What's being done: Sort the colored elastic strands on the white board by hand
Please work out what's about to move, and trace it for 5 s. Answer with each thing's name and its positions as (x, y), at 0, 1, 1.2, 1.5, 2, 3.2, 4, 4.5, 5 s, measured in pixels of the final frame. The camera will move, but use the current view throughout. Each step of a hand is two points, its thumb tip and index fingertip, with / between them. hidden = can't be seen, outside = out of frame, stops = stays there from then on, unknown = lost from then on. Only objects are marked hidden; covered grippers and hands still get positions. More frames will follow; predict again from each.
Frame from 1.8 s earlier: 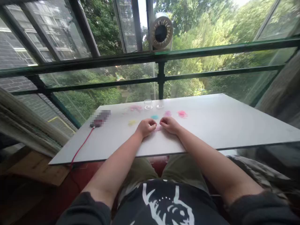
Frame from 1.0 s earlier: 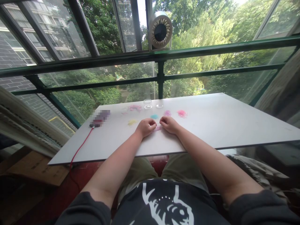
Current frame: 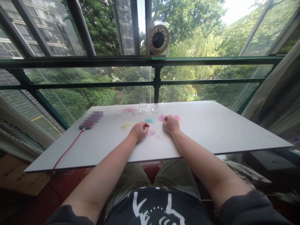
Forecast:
left hand: (147, 129)/(149, 128) (143, 134)/(146, 132) (144, 132)/(146, 131) (140, 127)/(144, 126) (141, 130)/(142, 129) (150, 130)/(150, 130) stops
right hand: (164, 120)/(164, 122) (157, 135)/(158, 134) (157, 133)/(158, 134) (159, 128)/(157, 130) (161, 127)/(158, 127) (153, 131)/(153, 131) (155, 130)/(153, 130) stops

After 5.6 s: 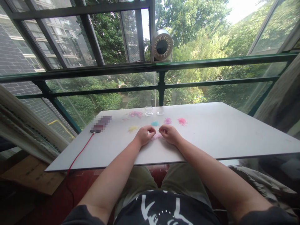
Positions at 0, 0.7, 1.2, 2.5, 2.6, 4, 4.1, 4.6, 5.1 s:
purple elastic band: (158, 131) (158, 132) (159, 132) (160, 131) (162, 130) (170, 121) hidden hidden hidden
right hand: (161, 132)/(160, 133) (161, 133)/(160, 133) (161, 133)/(160, 133) (162, 132)/(161, 133) (163, 130)/(163, 131) (172, 122)/(170, 122) (172, 123)/(169, 122) (167, 138)/(166, 137) (168, 131)/(168, 132)

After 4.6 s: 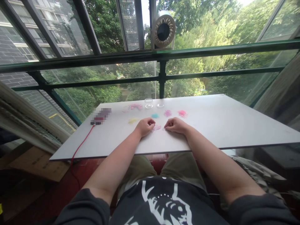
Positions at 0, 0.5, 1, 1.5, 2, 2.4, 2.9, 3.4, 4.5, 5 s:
left hand: (154, 126)/(155, 125) (159, 128)/(158, 125) (160, 128)/(159, 122) (158, 127)/(159, 126) stops
right hand: (166, 130)/(165, 129) (167, 123)/(167, 125) (164, 126)/(165, 127) (161, 127)/(163, 127) (161, 127)/(162, 127) (161, 126)/(162, 127) (162, 126)/(160, 127) (162, 124)/(162, 125) (165, 121)/(163, 121) (162, 126)/(160, 125)

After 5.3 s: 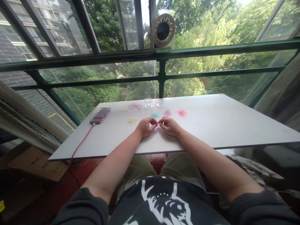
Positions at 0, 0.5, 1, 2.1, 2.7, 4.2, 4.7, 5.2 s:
pink elastic band: (158, 123) (158, 123) (159, 124) (159, 124) (172, 114) hidden hidden hidden
left hand: (157, 125)/(157, 125) (157, 125)/(157, 125) (156, 125)/(157, 125) (156, 125)/(156, 125) (153, 124)/(154, 122) (150, 126)/(156, 124) (155, 127)/(158, 126) (155, 125)/(156, 126)
right hand: (161, 125)/(158, 125) (161, 125)/(160, 126) (161, 126)/(161, 125) (162, 125)/(161, 125) (173, 114)/(171, 115) (163, 125)/(161, 126) (160, 125)/(159, 126) (161, 123)/(159, 123)

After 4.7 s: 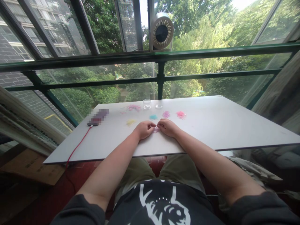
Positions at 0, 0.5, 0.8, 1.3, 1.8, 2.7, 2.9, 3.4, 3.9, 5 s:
left hand: (153, 128)/(156, 127) (154, 127)/(155, 128) (154, 126)/(155, 127) (154, 127)/(155, 127) (153, 126)/(155, 125) (153, 126)/(154, 127) (152, 126)/(154, 126) (150, 124)/(150, 124) (151, 124)/(151, 124) (152, 126)/(152, 126)

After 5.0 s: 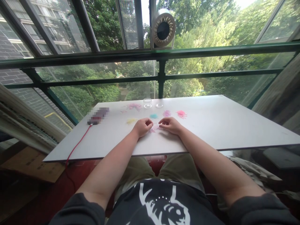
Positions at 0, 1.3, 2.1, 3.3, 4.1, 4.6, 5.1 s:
purple elastic band: (158, 124) (162, 121) (162, 121) (167, 117) (167, 115) hidden hidden
right hand: (160, 127)/(159, 126) (162, 121)/(163, 122) (162, 121)/(163, 122) (167, 116)/(167, 118) (169, 116)/(168, 115) (164, 124)/(162, 122) (161, 127)/(159, 127)

